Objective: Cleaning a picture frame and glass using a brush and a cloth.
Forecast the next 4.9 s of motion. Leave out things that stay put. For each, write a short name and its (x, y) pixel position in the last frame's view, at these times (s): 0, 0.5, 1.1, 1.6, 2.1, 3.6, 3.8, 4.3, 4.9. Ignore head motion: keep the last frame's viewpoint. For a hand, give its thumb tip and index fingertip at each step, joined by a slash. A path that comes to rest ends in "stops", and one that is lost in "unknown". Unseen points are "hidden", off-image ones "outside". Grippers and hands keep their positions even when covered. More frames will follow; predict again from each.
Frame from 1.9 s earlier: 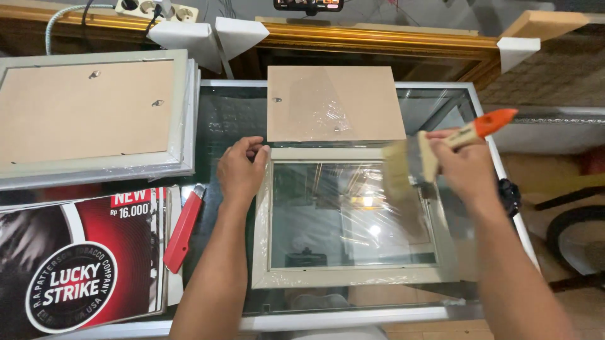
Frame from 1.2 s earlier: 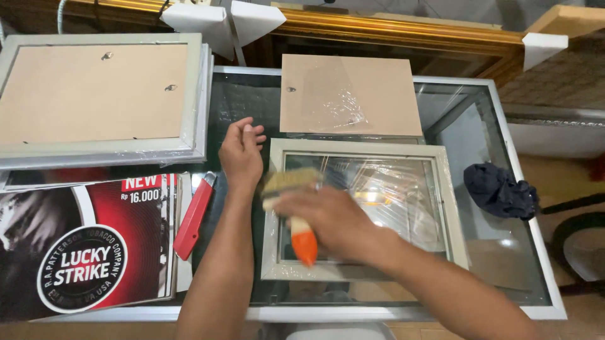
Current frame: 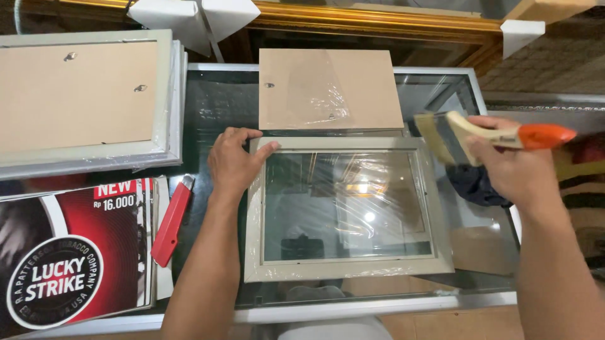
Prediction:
wide paintbrush with orange-tipped handle: (473, 135) (483, 285) (409, 241) (340, 246) (305, 126) (326, 198) (441, 190) (341, 223) (419, 176)
left hand: (273, 146)/(259, 139) (274, 145)/(257, 138) (272, 144)/(257, 139) (238, 134)/(241, 122) (240, 131)/(246, 122) (266, 141)/(261, 139) stops
right hand: (476, 146)/(474, 123) (483, 301)/(463, 277) (408, 238)/(401, 226) (350, 258)/(336, 239) (300, 121)/(295, 110) (324, 199)/(320, 184) (441, 184)/(438, 178) (340, 225)/(333, 209) (421, 191)/(414, 174)

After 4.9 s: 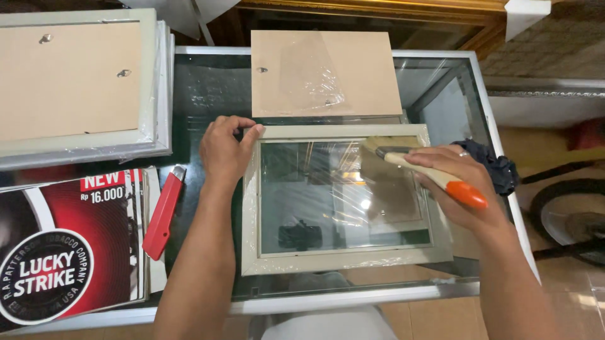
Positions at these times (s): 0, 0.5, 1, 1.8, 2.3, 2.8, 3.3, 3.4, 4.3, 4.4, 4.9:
wide paintbrush with orange-tipped handle: (414, 165) (392, 175) (374, 230) (283, 170) (295, 244) (551, 164) (446, 83) (445, 84) (451, 87) stops
dark navy cloth: (491, 168) (491, 168) (491, 168) (491, 168) (491, 168) (491, 168) (491, 168) (491, 168) (463, 159) (402, 168) (387, 195)
left hand: (258, 130)/(251, 130) (255, 130)/(248, 131) (255, 130)/(248, 130) (247, 129)/(243, 120) (250, 125)/(248, 125) (255, 126)/(249, 127) (254, 129)/(248, 126) (255, 130)/(249, 126) (295, 137)/(293, 126) (348, 182)/(345, 148) (366, 198)/(367, 162)
right hand: (416, 181)/(410, 163) (393, 186)/(386, 173) (374, 247)/(357, 229) (279, 187)/(271, 177) (296, 253)/(285, 233) (552, 147)/(557, 145) (441, 68)/(458, 67) (439, 66)/(459, 66) (456, 163)/(465, 143) (396, 165)/(407, 153) (368, 198)/(372, 165)

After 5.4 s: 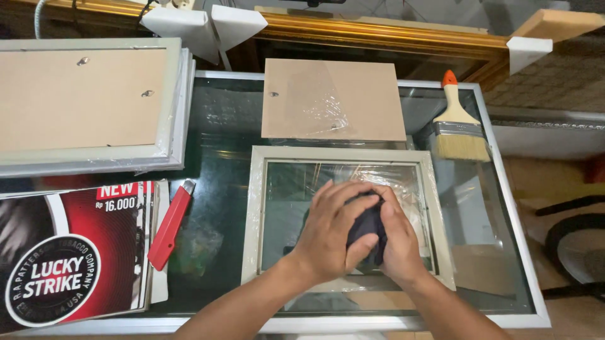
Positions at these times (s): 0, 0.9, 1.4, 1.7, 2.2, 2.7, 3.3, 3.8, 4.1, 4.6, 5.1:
dark navy cloth: (369, 225) (342, 169) (363, 181) (354, 182) (382, 202) (267, 211) (345, 215) (262, 171) (329, 168) (405, 227) (296, 248)
left hand: (379, 243)/(377, 196) (265, 148)/(266, 149) (270, 150)/(265, 150) (269, 148)/(265, 149) (270, 148)/(266, 149) (270, 148)/(266, 149) (268, 147)/(265, 147) (264, 146)/(265, 149) (273, 150)/(265, 148) stops
right hand: (390, 201)/(358, 190) (342, 182)/(358, 162) (366, 197)/(381, 174) (356, 195)/(373, 176) (387, 214)/(405, 195) (272, 229)/(282, 205) (351, 233)/(368, 206) (275, 186)/(279, 163) (335, 180)/(343, 161) (419, 251)/(407, 215) (331, 261)/(302, 251)

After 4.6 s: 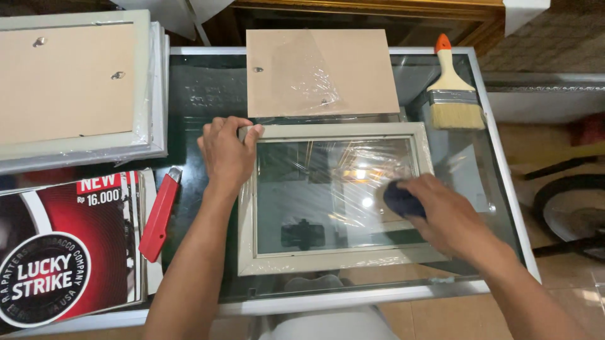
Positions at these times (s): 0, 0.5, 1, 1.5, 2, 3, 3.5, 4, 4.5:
dark navy cloth: (404, 199) (303, 231) (398, 211) (269, 195) (404, 176) (272, 173) (366, 151) (412, 220) (281, 228)
right hand: (413, 223)/(400, 188) (328, 240)/(298, 232) (403, 231)/(398, 196) (270, 216)/(278, 192) (397, 191)/(417, 176) (274, 190)/(276, 166) (367, 161)/(368, 140) (427, 242)/(407, 212) (300, 248)/(273, 225)

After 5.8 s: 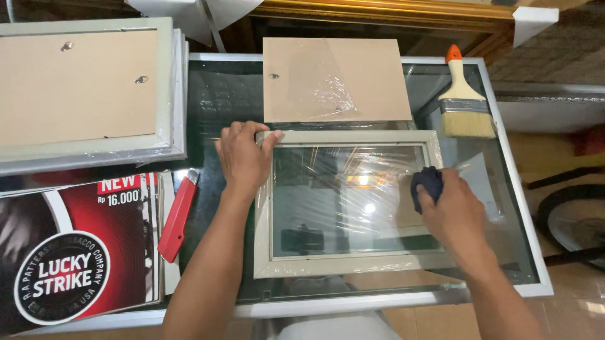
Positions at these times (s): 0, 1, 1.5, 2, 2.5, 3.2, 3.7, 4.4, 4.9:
dark navy cloth: (427, 186) (351, 164) (351, 149) (329, 165) (292, 230) (290, 206) (411, 174) (415, 153) (280, 162)
left hand: (278, 134)/(265, 134) (276, 133)/(264, 134) (273, 132)/(265, 134) (269, 130)/(262, 134) (263, 129)/(262, 133) stops
right hand: (419, 191)/(438, 179) (344, 176)/(360, 161) (348, 159)/(359, 143) (327, 179)/(335, 160) (307, 254)/(292, 224) (289, 221)/(296, 196) (404, 184)/(424, 173) (409, 158)/(429, 151) (284, 176)/(281, 154)

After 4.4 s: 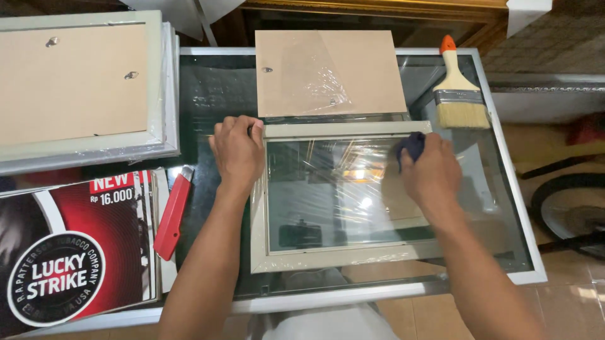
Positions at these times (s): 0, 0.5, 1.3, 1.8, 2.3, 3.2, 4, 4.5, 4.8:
dark navy cloth: (411, 148) (276, 159) (321, 148) (409, 178) (325, 227) (272, 202) (280, 155) (356, 150) (271, 144)
right hand: (405, 153)/(425, 145) (281, 173)/(277, 151) (323, 160)/(328, 139) (415, 197)/(408, 169) (341, 244)/(318, 225) (271, 219)/(279, 194) (277, 168)/(289, 148) (353, 160)/(366, 145) (275, 155)/(275, 138)

